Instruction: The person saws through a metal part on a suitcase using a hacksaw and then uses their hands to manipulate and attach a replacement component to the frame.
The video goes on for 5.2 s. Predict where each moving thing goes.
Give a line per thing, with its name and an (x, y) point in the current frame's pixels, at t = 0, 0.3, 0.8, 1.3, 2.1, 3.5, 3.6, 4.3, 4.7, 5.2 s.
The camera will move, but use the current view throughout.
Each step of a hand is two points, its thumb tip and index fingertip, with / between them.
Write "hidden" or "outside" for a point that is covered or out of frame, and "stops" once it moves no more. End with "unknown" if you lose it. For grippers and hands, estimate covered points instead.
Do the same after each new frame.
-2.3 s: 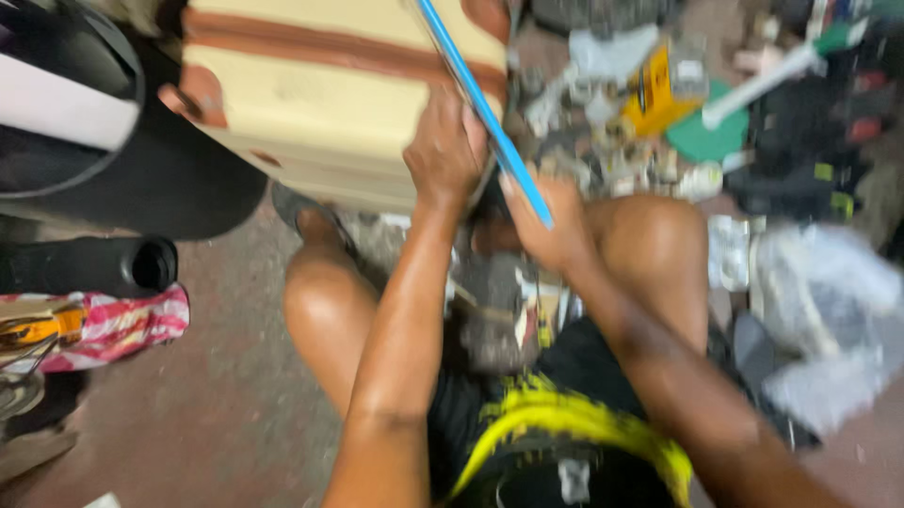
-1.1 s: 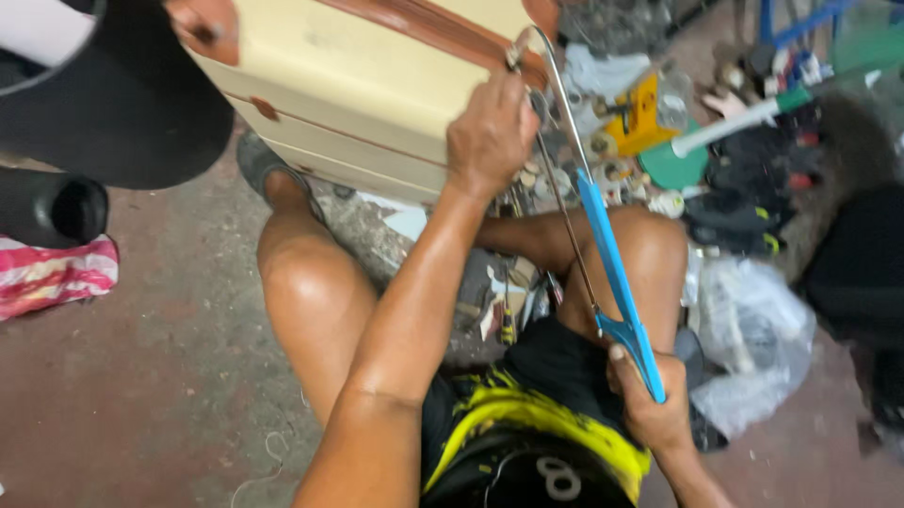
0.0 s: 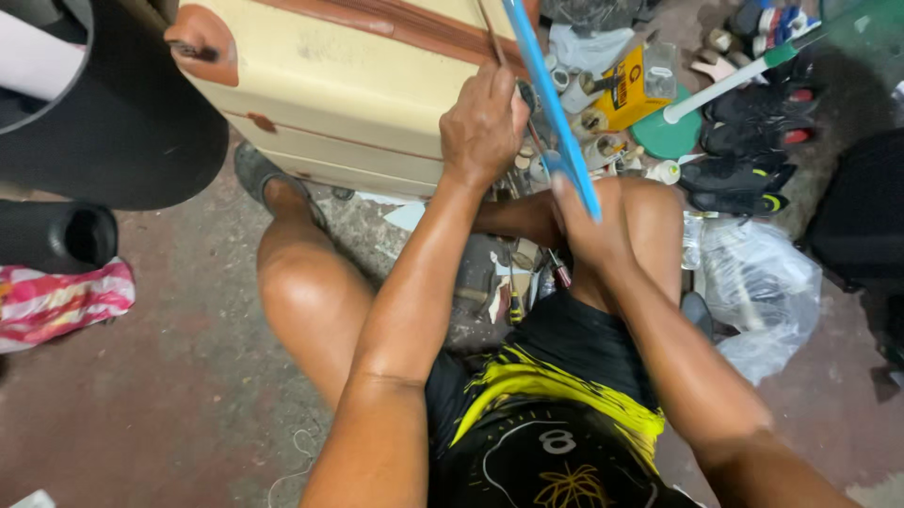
blue hacksaw: (537, 71) (518, 24) (532, 124) (520, 86) (584, 207) (569, 175) (578, 181) (528, 63) (547, 108) (536, 79)
cream suitcase with brown trim: (346, 78) (366, 65) (367, 79) (354, 56) (352, 69) (345, 68) (350, 64) (360, 62) (360, 55) (354, 51)
left hand: (520, 107)/(513, 95) (522, 105)/(512, 96) (516, 112)/(500, 65) (513, 105)/(503, 85) (513, 98)/(501, 89) (525, 94)/(513, 80) (524, 98)/(514, 88) (524, 107)/(515, 92) (532, 106)/(524, 90) (527, 107)/(518, 97)
right hand: (556, 227)/(561, 255) (547, 168)/(551, 198) (558, 227)/(564, 254) (558, 210)/(556, 239) (600, 316)/(592, 327) (593, 303)/(597, 324) (585, 280)/(579, 276) (549, 176)/(561, 203) (566, 214)/(565, 231) (561, 202)/(564, 225)

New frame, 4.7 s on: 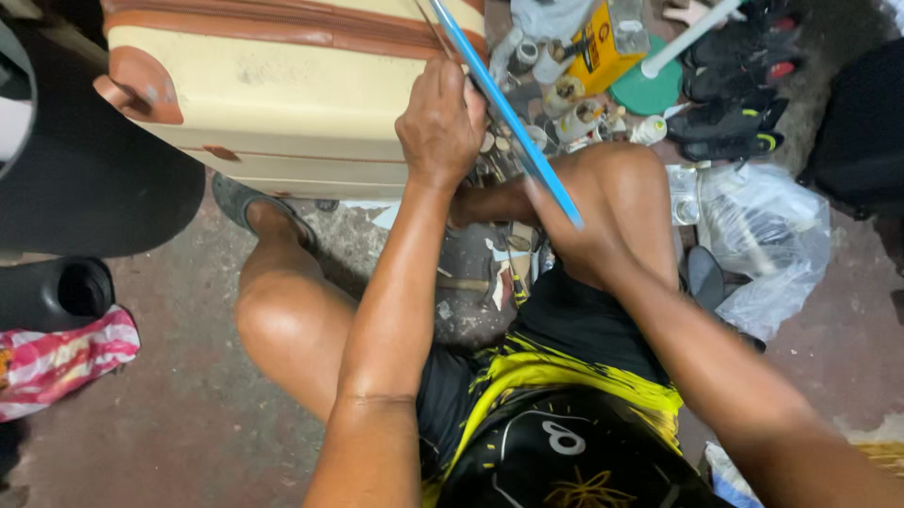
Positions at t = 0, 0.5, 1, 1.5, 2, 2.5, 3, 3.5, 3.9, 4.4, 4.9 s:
blue hacksaw: (490, 87) (474, 61) (468, 57) (461, 45) (448, 42) (489, 119) (584, 45) (602, 277) (604, 285) hidden hidden
cream suitcase with brown trim: (290, 73) (283, 71) (282, 73) (292, 57) (284, 70) (292, 78) (301, 78) (359, 28) (371, 33) (375, 24) (359, 10)
left hand: (474, 88)/(462, 74) (469, 91)/(458, 82) (468, 94)/(455, 88) (470, 88)/(462, 80) (462, 85)/(450, 80) (466, 101)/(455, 95) (430, 85)/(429, 96) (453, 86)/(449, 95) (432, 82)/(433, 96) (443, 61)/(450, 86) (445, 67)/(456, 100)
right hand: (530, 189)/(534, 206) (524, 178)/(533, 201) (503, 172)/(519, 194) (509, 172)/(520, 189) (501, 162)/(519, 187) (539, 237)/(547, 261) (621, 173)/(627, 201) (621, 303)/(622, 299) (602, 317)/(601, 308) (465, 161)/(480, 89) (456, 160)/(470, 102)

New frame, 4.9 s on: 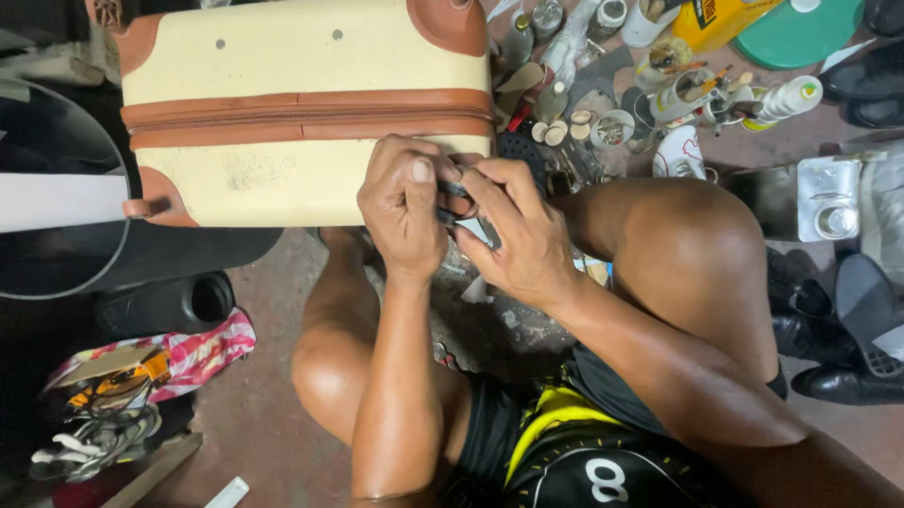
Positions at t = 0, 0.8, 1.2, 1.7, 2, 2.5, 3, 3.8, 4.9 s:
cream suitcase with brown trim: (308, 116) (314, 123) (325, 121) (310, 116) (310, 125) (313, 126) (316, 128) (317, 134) (292, 142)
left hand: (419, 162)/(448, 178) (425, 217)/(447, 152) (426, 204)/(447, 174) (393, 176)/(431, 182) (395, 226)/(425, 170) (384, 230)/(426, 168) (395, 225)/(417, 138) (390, 233)/(404, 177) (422, 180)/(433, 189)
right hand: (461, 235)/(467, 176) (461, 242)/(464, 177) (459, 247)/(464, 190) (460, 247)/(456, 190) (454, 250)/(459, 182) (448, 247)/(455, 177) (445, 250)/(446, 195) (467, 222)/(459, 193) (470, 179)/(491, 186)

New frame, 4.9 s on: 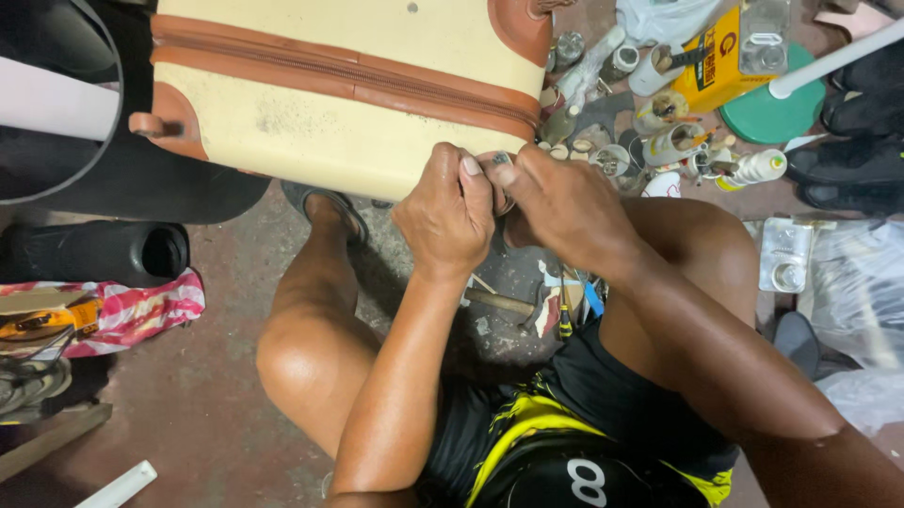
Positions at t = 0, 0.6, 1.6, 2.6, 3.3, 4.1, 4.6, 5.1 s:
blue hacksaw: (592, 296) (592, 296) (592, 296) (592, 296) (592, 296) (754, 219) (535, 177) (496, 119)
cream suitcase with brown trim: (346, 85) (342, 94) (347, 81) (389, 82) (423, 105) (352, 97) (338, 102) (323, 106)
left hand: (470, 150)/(474, 163) (468, 147)/(468, 159) (460, 132)/(468, 151) (446, 159)/(454, 162) (389, 160)/(394, 164) (453, 143)/(453, 155) (450, 137)/(447, 149) (481, 155)/(466, 158)
right hand: (510, 160)/(521, 174) (502, 164)/(494, 157) (497, 133)/(494, 141) (638, 331)/(643, 328) (594, 359)/(614, 348) (762, 360)/(746, 372) (606, 345)/(606, 354) (558, 270)/(555, 257)

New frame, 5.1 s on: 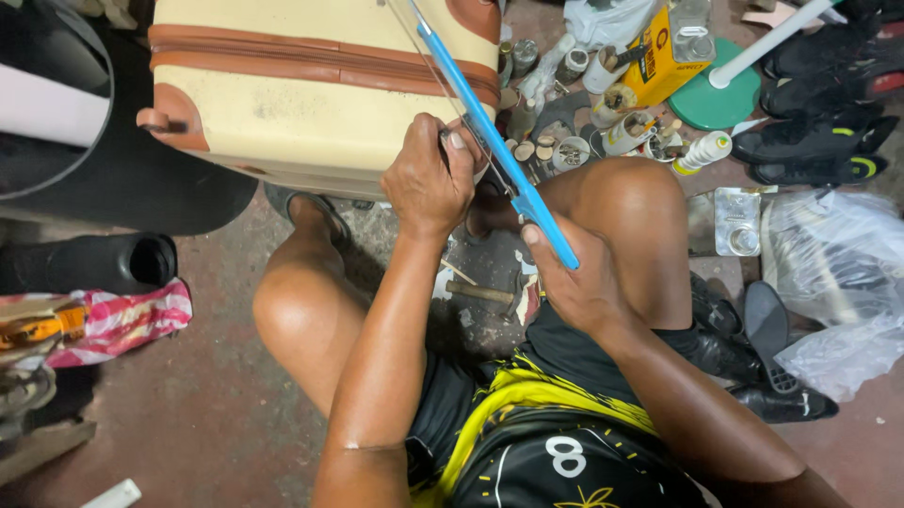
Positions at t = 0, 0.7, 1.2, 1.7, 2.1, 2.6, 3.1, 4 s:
blue hacksaw: (473, 110) (515, 121) (505, 158) (497, 176) (498, 133) (455, 139) (492, 155) (499, 160)
cream suitcase with brown trim: (322, 85) (324, 91) (330, 89) (348, 121) (334, 93) (308, 130) (299, 114) (330, 117)
left hand: (459, 130)/(447, 135) (444, 109)/(438, 109) (461, 120)/(440, 116) (454, 111)/(429, 106) (452, 107)/(432, 107) (426, 84)/(398, 68) (438, 97)/(414, 79) (447, 93)/(424, 90)
right hand: (531, 232)/(529, 225) (577, 235)/(575, 247) (567, 266)/(567, 279) (542, 262)/(546, 269) (569, 277)/(566, 274) (524, 265)/(535, 277) (548, 299)/(555, 312) (552, 281)/(552, 289)

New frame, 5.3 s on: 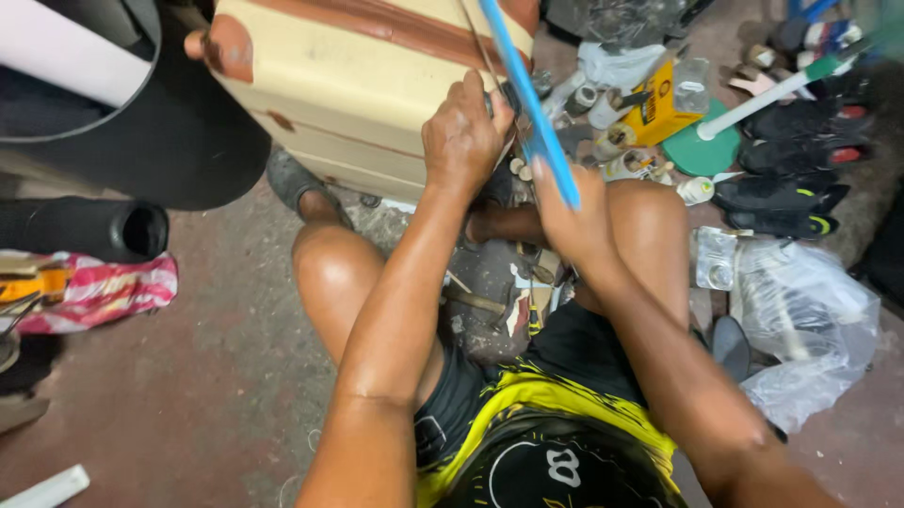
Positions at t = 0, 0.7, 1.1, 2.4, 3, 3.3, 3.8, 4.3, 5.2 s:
blue hacksaw: (520, 78) (573, 186) (545, 150) (522, 95) (565, 175) (532, 78) (540, 81) (537, 102) (530, 133)
cream suitcase with brown trim: (367, 78) (365, 92) (343, 83) (368, 88) (341, 96) (362, 92) (356, 99) (347, 107) (356, 101)
left hand: (495, 89)/(473, 80) (495, 91)/(475, 86) (492, 87)/(469, 70) (505, 93)/(480, 72) (497, 99)/(472, 76) (513, 102)/(491, 92) (513, 104)/(490, 95) (511, 96)/(488, 96) (504, 103)/(483, 95)
right hand: (544, 173)/(552, 198) (595, 280)/(590, 292) (577, 244)/(577, 266) (550, 171)/(554, 194) (595, 289)/(598, 316) (558, 186)/(559, 202) (543, 159)/(551, 187) (553, 179)/(559, 207) (563, 230)/(560, 235)

